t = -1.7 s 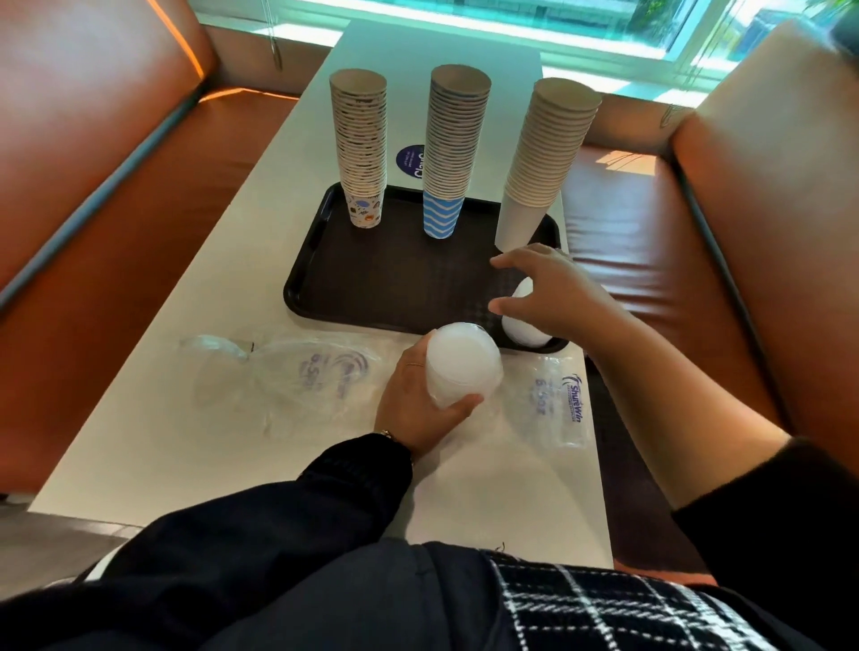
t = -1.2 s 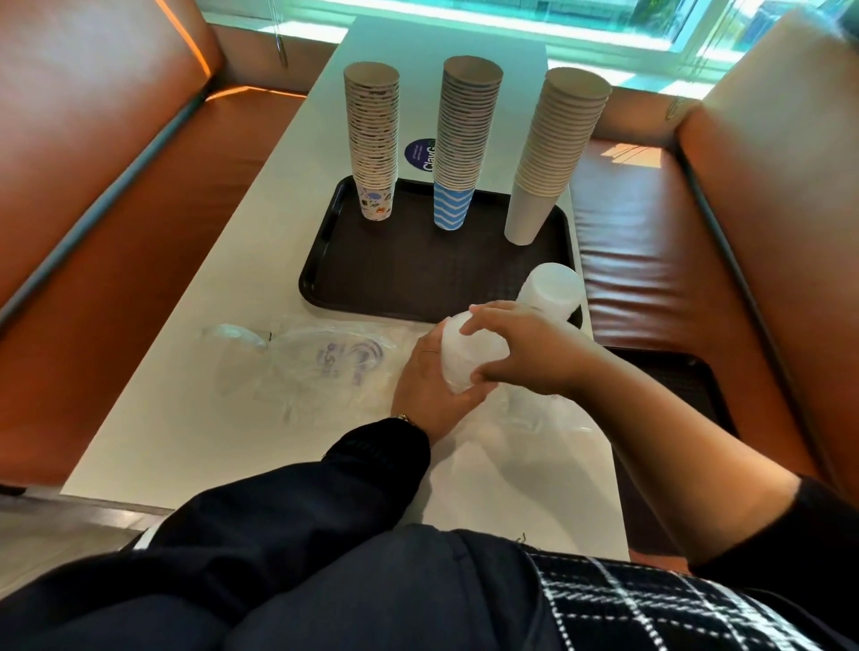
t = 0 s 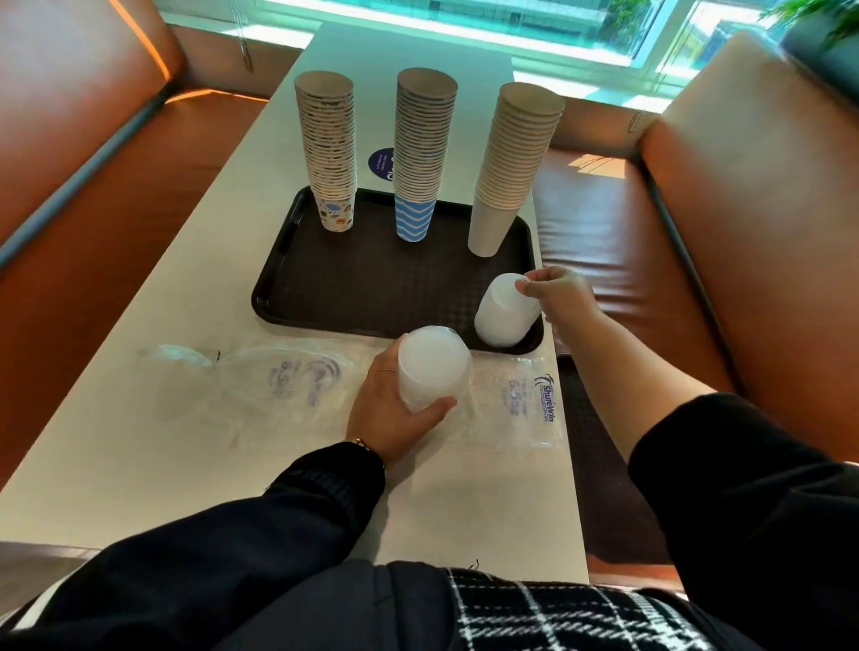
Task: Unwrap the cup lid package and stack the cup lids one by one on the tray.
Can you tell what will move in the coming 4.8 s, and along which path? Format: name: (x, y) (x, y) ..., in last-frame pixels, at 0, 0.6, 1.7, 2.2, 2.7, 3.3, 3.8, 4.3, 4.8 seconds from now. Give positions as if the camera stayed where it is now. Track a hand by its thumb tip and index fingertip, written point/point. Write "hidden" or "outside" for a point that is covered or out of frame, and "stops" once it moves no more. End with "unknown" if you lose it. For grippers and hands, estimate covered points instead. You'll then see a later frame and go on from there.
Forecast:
translucent white cup lid: (434, 358) (437, 361) (445, 324) (525, 260) (516, 290) (505, 291) (514, 292) stops
right hand: (516, 280)/(522, 280) (450, 308)/(450, 287) (446, 332)/(442, 293) (532, 255)/(544, 225) (518, 285)/(522, 275) (484, 305)/(486, 265) (413, 402)/(407, 356) (424, 383)/(426, 335) (439, 358)/(433, 309)

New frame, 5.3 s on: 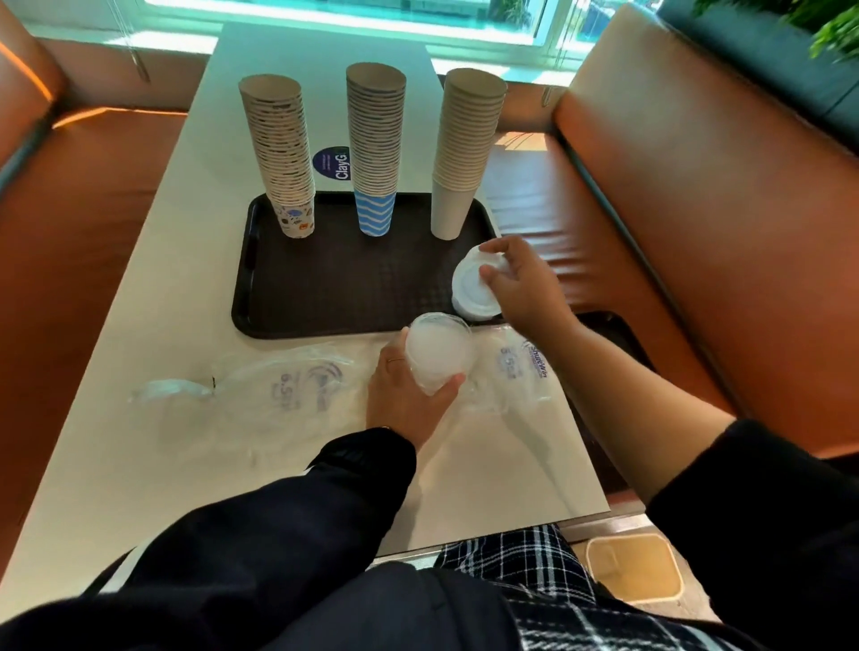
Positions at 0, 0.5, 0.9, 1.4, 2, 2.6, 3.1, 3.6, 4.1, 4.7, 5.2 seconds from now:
clear plastic sleeve of cup lids: (439, 353) (440, 351) (435, 352) (438, 349) (426, 357) (435, 361) (439, 355) (438, 353) (450, 360) (470, 325) (453, 343)
translucent white cup lid: (482, 279) (493, 257) (491, 262) (494, 260) (494, 260) (494, 260) hidden hidden hidden hidden hidden
translucent white cup lid: (439, 346) (440, 344) (435, 346) (438, 343) (429, 347) (437, 347) (501, 238) (486, 257) (494, 258) stops
left hand: (460, 374)/(400, 331) (460, 374)/(401, 328) (459, 376)/(400, 331) (461, 373)/(400, 327) (454, 381)/(403, 331) (467, 377)/(406, 331) (462, 379)/(402, 330) (461, 377)/(402, 330) (476, 385)/(412, 332) (483, 336)/(394, 284) (406, 338)/(408, 338)
right hand: (483, 267)/(481, 248) (491, 251)/(494, 242) (488, 250)/(487, 237) (481, 251)/(476, 236) (420, 379)/(416, 312) (443, 333)/(442, 322) (510, 215)/(510, 212) (491, 238)/(494, 241) (442, 345)/(456, 337) (478, 330)/(464, 301) (473, 340)/(445, 326)

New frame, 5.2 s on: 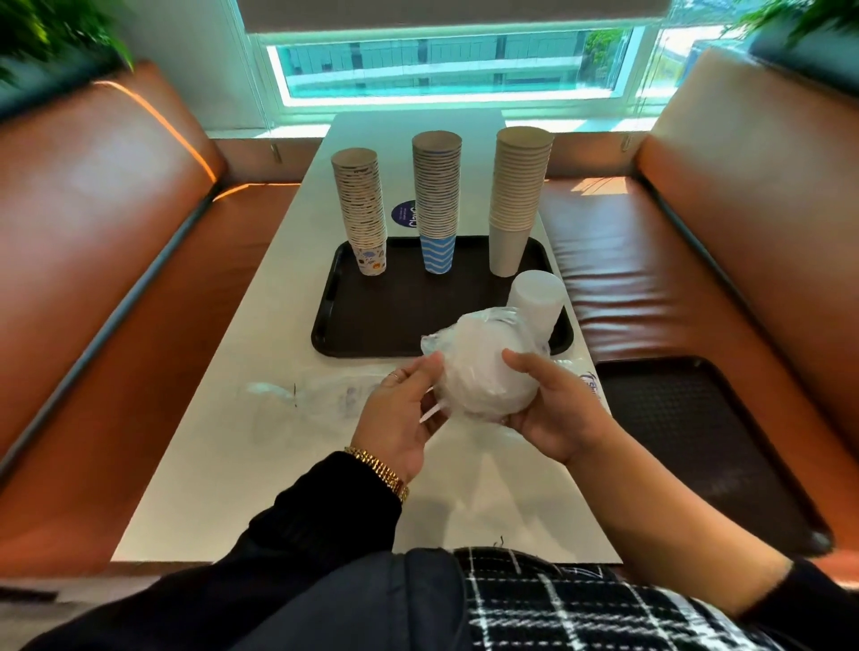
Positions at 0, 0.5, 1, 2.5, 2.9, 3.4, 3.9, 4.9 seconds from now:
clear plastic sleeve of cup lids: (485, 362) (461, 368) (470, 367) (425, 370) (421, 367) (459, 361) (473, 353) (482, 338)
translucent white cup lid: hidden hidden hidden (404, 353) (402, 351) (467, 354) (474, 345) (549, 248)
left hand: (439, 354)/(445, 357) (406, 363)/(421, 370) (404, 377)/(414, 387) (383, 358)/(428, 345) (390, 349)/(421, 330) (496, 398)/(419, 310) (508, 384)/(458, 313) (514, 356)/(464, 301)
right hand: (499, 358)/(481, 348) (469, 367)/(442, 362) (494, 371)/(451, 346) (482, 378)/(481, 364) (504, 338)/(507, 332) (488, 349)/(484, 336) (482, 341)/(492, 308) (523, 275)/(554, 246)

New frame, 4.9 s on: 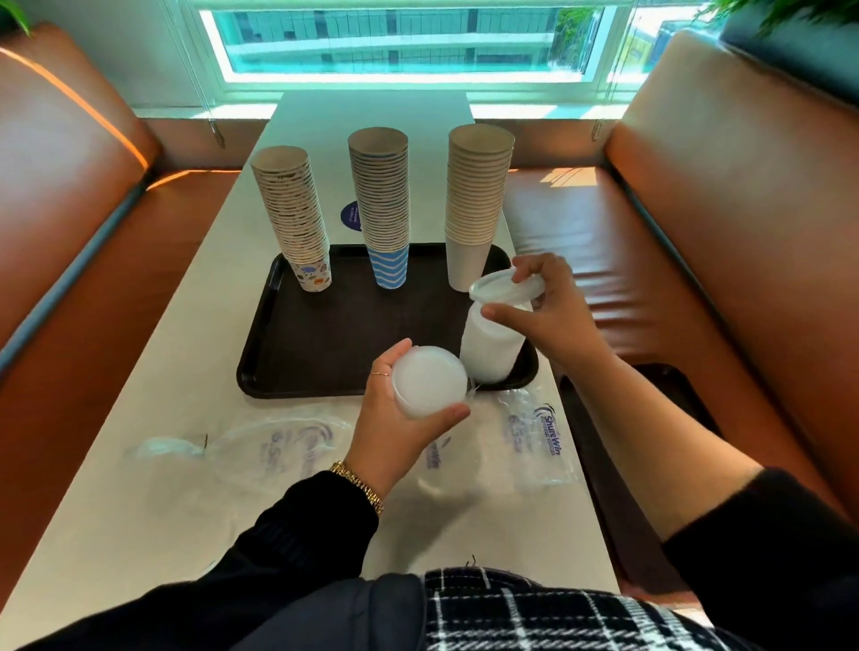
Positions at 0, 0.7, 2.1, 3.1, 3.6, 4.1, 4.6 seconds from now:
clear plastic sleeve of cup lids: (431, 387) (425, 388) (434, 402) (429, 416) (425, 396) (419, 387) (418, 388)
translucent white cup lid: (506, 287) (498, 309) (495, 323) hidden hidden hidden hidden
translucent white cup lid: (429, 380) (420, 381) (437, 397) (452, 350) (500, 289) (505, 293) (498, 301)
translucent white cup lid: hidden hidden hidden (426, 412) (420, 397) (415, 387) (412, 388)
left hand: (468, 410)/(410, 341) (458, 412)/(403, 346) (475, 434)/(392, 327) (482, 437)/(398, 339) (461, 413)/(390, 331) (451, 400)/(386, 328) (455, 396)/(383, 331)
right hand: (478, 312)/(513, 278) (497, 344)/(508, 319) (421, 428)/(435, 370) (454, 365)/(437, 292) (505, 277)/(513, 248) (505, 281)/(509, 276) (489, 281)/(493, 264)

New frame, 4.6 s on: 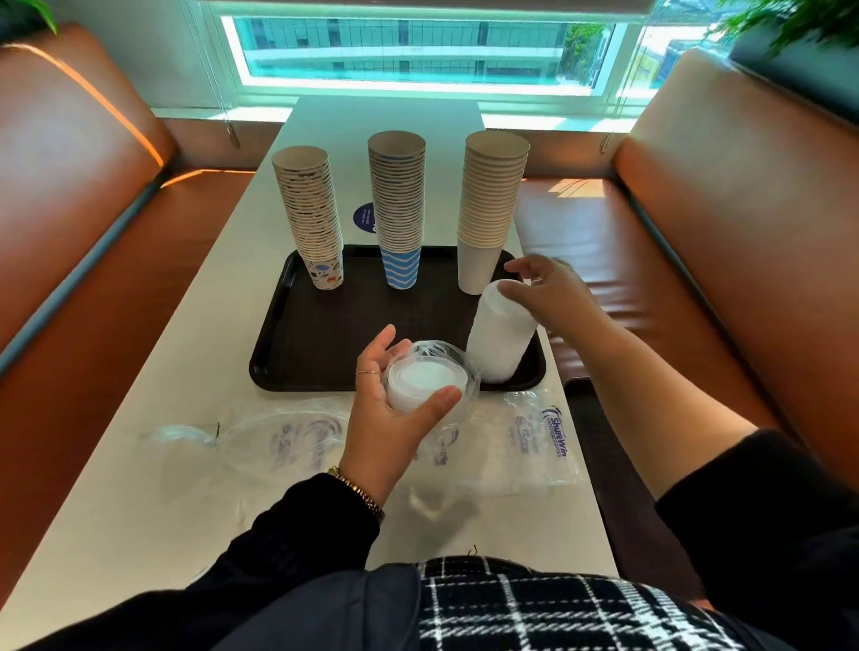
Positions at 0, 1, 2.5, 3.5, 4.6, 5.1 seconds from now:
translucent white cup lid: (425, 383) (433, 365) (515, 272) (512, 297) stops
left hand: (467, 391)/(398, 327) (478, 414)/(404, 317) (464, 415)/(410, 351) (463, 413)/(406, 349) (466, 415)/(405, 345) (458, 410)/(403, 349)
right hand: (501, 283)/(505, 267) (454, 356)/(451, 329) (489, 296)/(521, 264) (496, 326)/(478, 267) (397, 421)/(389, 343) (417, 372)/(402, 340)

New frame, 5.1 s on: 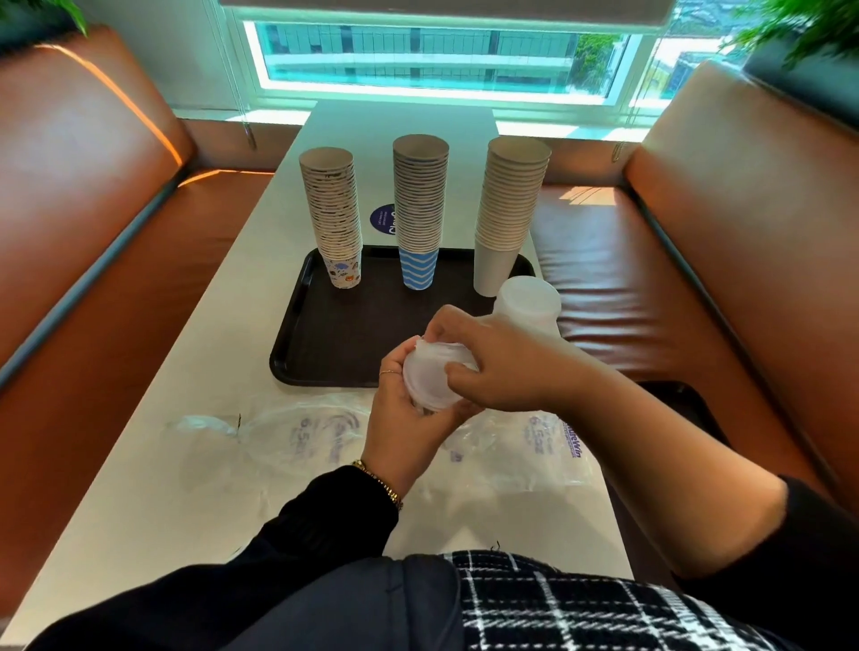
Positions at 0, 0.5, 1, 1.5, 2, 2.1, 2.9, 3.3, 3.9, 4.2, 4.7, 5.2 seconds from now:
clear plastic sleeve of cup lids: (438, 381) (443, 380) (442, 379) (444, 377) (442, 377) (447, 378) (444, 379) (444, 377) (437, 379) (423, 408) (388, 452) (433, 462)
translucent white cup lid: (439, 370) (544, 263) (528, 290) (528, 294) (528, 294) (528, 294) hidden hidden hidden hidden hidden hidden
translucent white cup lid: hidden (438, 376) (438, 376) (440, 372) (450, 355) (456, 347) (531, 282) stops
left hand: (479, 406)/(426, 345) (478, 408)/(420, 345) (473, 405)/(417, 343) (480, 407)/(424, 344) (464, 399)/(415, 326) (455, 392)/(418, 329) (432, 387)/(420, 339) (435, 380)/(434, 347) (395, 382)/(396, 331) (335, 367)/(301, 346) (346, 418)/(355, 428) (293, 422)/(330, 420)
right hand: (442, 366)/(427, 336) (544, 245)/(548, 241) (530, 276)/(532, 277) (484, 297)/(478, 291) (443, 378)/(436, 341) (455, 354)/(445, 327) (533, 267)/(533, 264) (546, 248)/(554, 242) (480, 362)/(467, 375) (500, 381)/(517, 384) (404, 533)/(444, 485) (547, 416)/(553, 441)

